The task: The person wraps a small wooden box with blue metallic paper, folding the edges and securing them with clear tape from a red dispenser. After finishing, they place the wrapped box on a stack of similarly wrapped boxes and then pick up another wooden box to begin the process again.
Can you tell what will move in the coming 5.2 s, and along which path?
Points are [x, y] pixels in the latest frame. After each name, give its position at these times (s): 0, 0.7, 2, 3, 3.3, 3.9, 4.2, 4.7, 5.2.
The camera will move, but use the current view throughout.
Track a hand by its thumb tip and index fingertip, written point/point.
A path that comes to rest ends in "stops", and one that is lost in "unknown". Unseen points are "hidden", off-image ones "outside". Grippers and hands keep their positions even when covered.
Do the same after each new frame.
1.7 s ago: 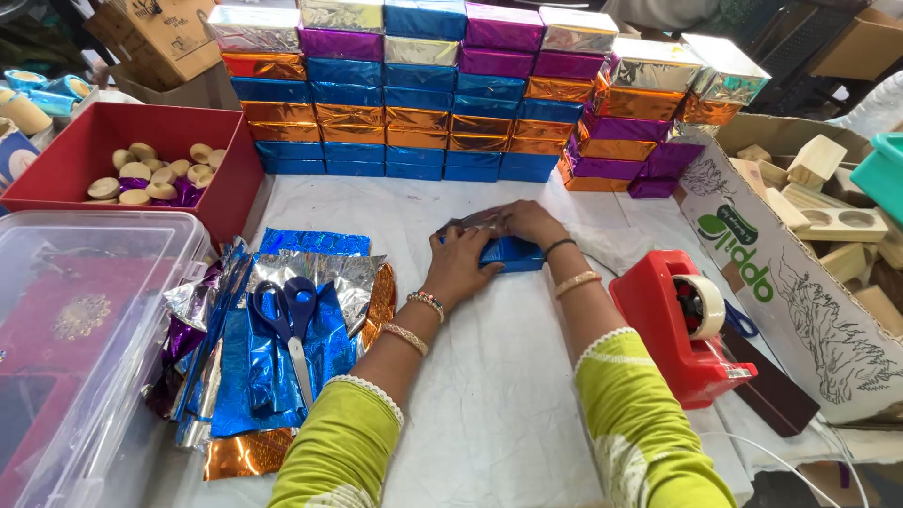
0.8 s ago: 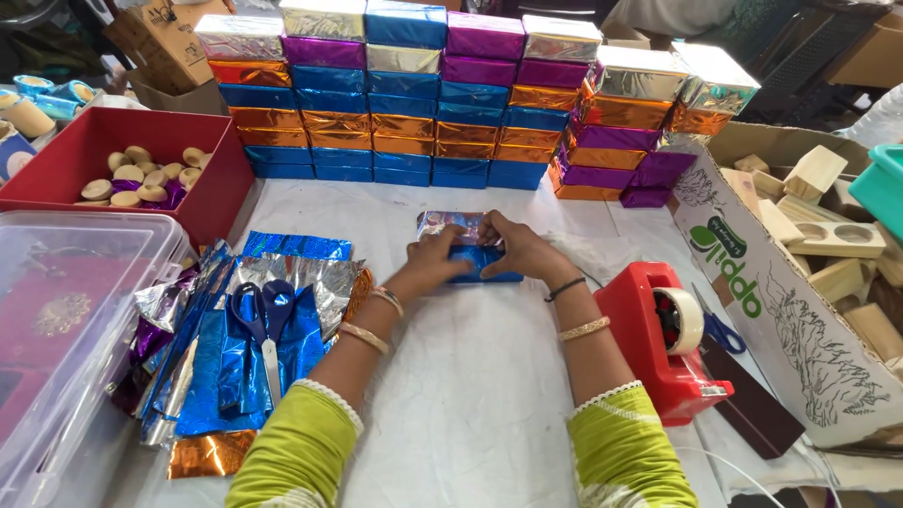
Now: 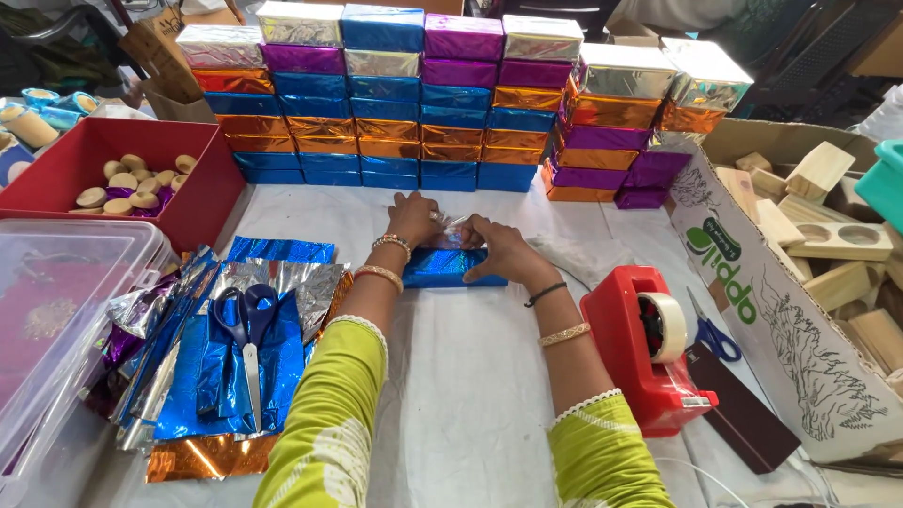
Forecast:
small box in blue metallic paper: [451, 261] [454, 262] [470, 263] stops
left hand: [440, 227]/[436, 213] [453, 242]/[442, 235] [444, 261]/[451, 254] [446, 266]/[450, 262] [443, 278]/[451, 277] [449, 282]/[456, 264] [453, 273]/[459, 256] [449, 272]/[458, 272] [460, 271]/[462, 251]
right hand: [467, 284]/[466, 237] [465, 284]/[467, 241] [508, 241]/[501, 236] [489, 280]/[472, 251] [488, 281]/[473, 259] [485, 277]/[477, 261] [484, 277]/[481, 261] [490, 276]/[492, 268] [487, 253]/[487, 242]

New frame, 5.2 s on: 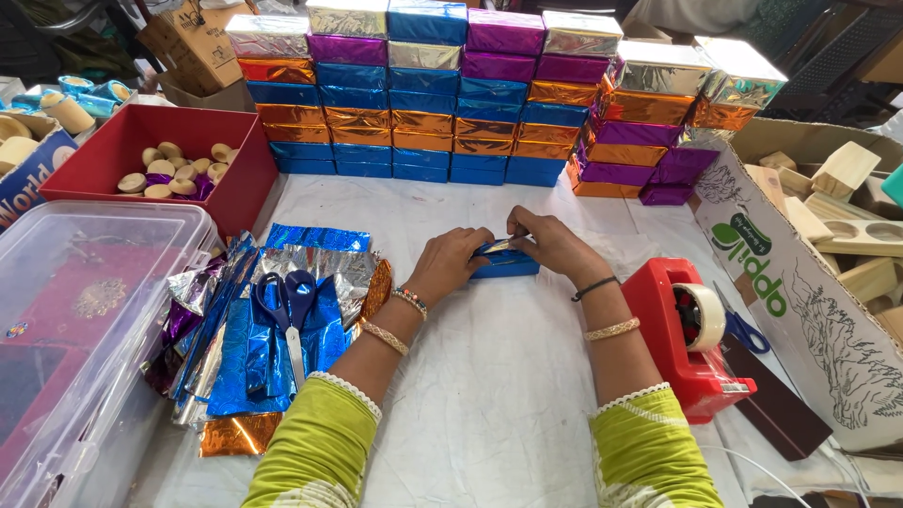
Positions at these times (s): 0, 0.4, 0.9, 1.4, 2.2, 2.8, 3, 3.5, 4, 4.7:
left hand: [486, 262]/[488, 242] [485, 252]/[484, 231] [475, 240]/[471, 213] [486, 249]/[490, 236] [492, 262]/[492, 237] [495, 264]/[489, 228] [496, 263]/[488, 227] [496, 264]/[488, 227] [495, 263]/[493, 222] [493, 262]/[487, 228]
right hand: [513, 245]/[513, 234] [514, 228]/[512, 222] [500, 250]/[502, 241] [504, 241]/[503, 235] [510, 233]/[507, 223] [491, 234]/[491, 222] [490, 235]/[489, 228] [493, 233]/[492, 221] [488, 232]/[487, 223] [508, 224]/[500, 219]

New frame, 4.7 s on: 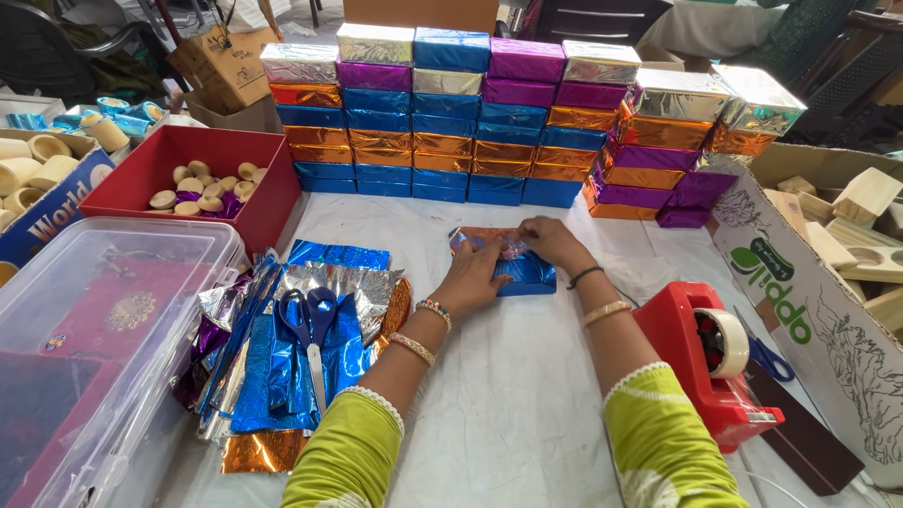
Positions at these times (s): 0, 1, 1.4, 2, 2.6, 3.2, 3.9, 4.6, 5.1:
left hand: [509, 281]/[504, 247] [512, 278]/[510, 257] [511, 279]/[506, 255] [509, 276]/[504, 257] [496, 235]/[497, 226] [508, 236]/[500, 233] [512, 259]/[509, 255] [503, 280]/[509, 278] [503, 287]/[510, 277]
right hand: [523, 243]/[516, 238] [548, 252]/[550, 239] [567, 256]/[557, 249] [521, 288]/[512, 255] [520, 290]/[515, 255] [519, 290]/[511, 256] [521, 294]/[512, 215] [518, 288]/[534, 258] [533, 291]/[544, 270]

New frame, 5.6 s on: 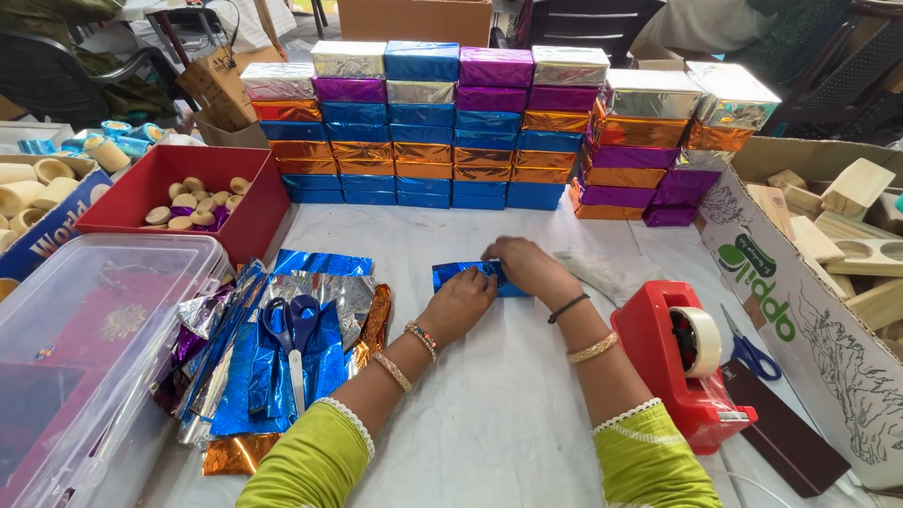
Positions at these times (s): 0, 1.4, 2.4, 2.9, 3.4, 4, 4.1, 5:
right hand: [505, 262]/[486, 258] [517, 241]/[528, 244] [536, 265]/[531, 260] [547, 262]/[535, 265] [508, 291]/[506, 274] [507, 288]/[505, 274] [509, 288]/[504, 272] [738, 381]/[756, 379]

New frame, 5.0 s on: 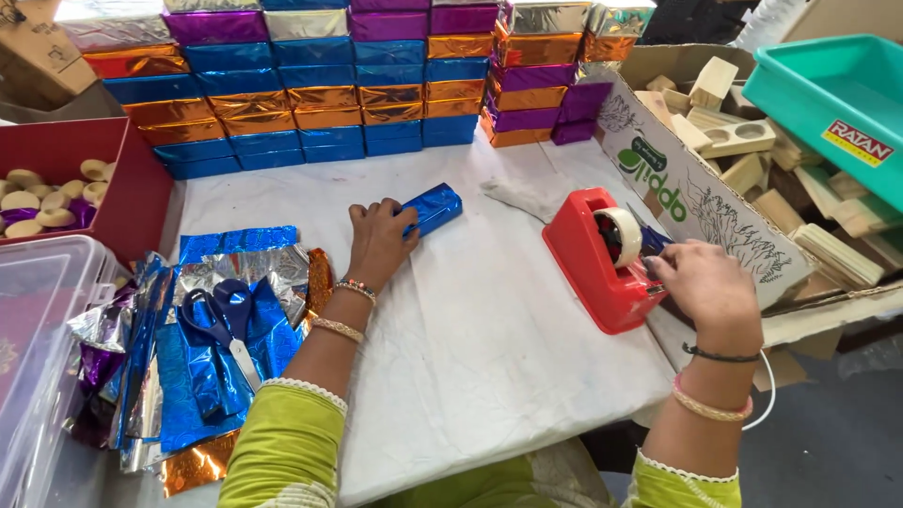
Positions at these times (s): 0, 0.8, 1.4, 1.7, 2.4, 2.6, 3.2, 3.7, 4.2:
red tape dispenser: [604, 260] [593, 237] [600, 208] [599, 213] [597, 171] [596, 186] [601, 194] stops
right hand: [655, 260]/[666, 256] [605, 271]/[650, 221] [617, 214]/[647, 167] [608, 210]/[643, 177] [594, 175]/[638, 152] [601, 190]/[638, 167] [579, 288]/[586, 272] [638, 196]/[650, 203] [646, 192]/[648, 203]

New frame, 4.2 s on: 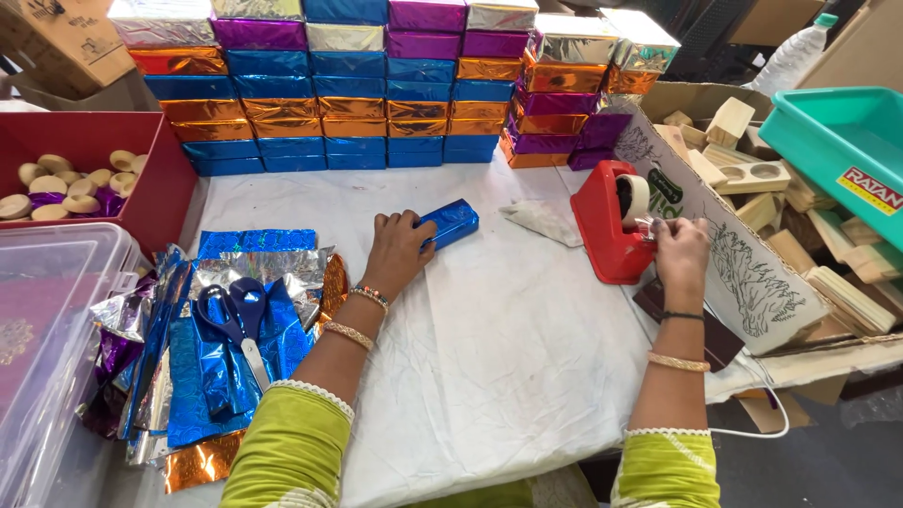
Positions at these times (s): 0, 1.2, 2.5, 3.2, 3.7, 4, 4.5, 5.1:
piece of clear tape: hidden hidden hidden hidden hidden hidden [656, 250] [558, 240]
right hand: [658, 223]/[659, 234] [650, 251]/[673, 244] [651, 248]/[677, 244] [650, 251]/[672, 251] [654, 250]/[659, 251] [672, 253]/[662, 255] [664, 252]/[668, 254] [556, 239]/[552, 238]

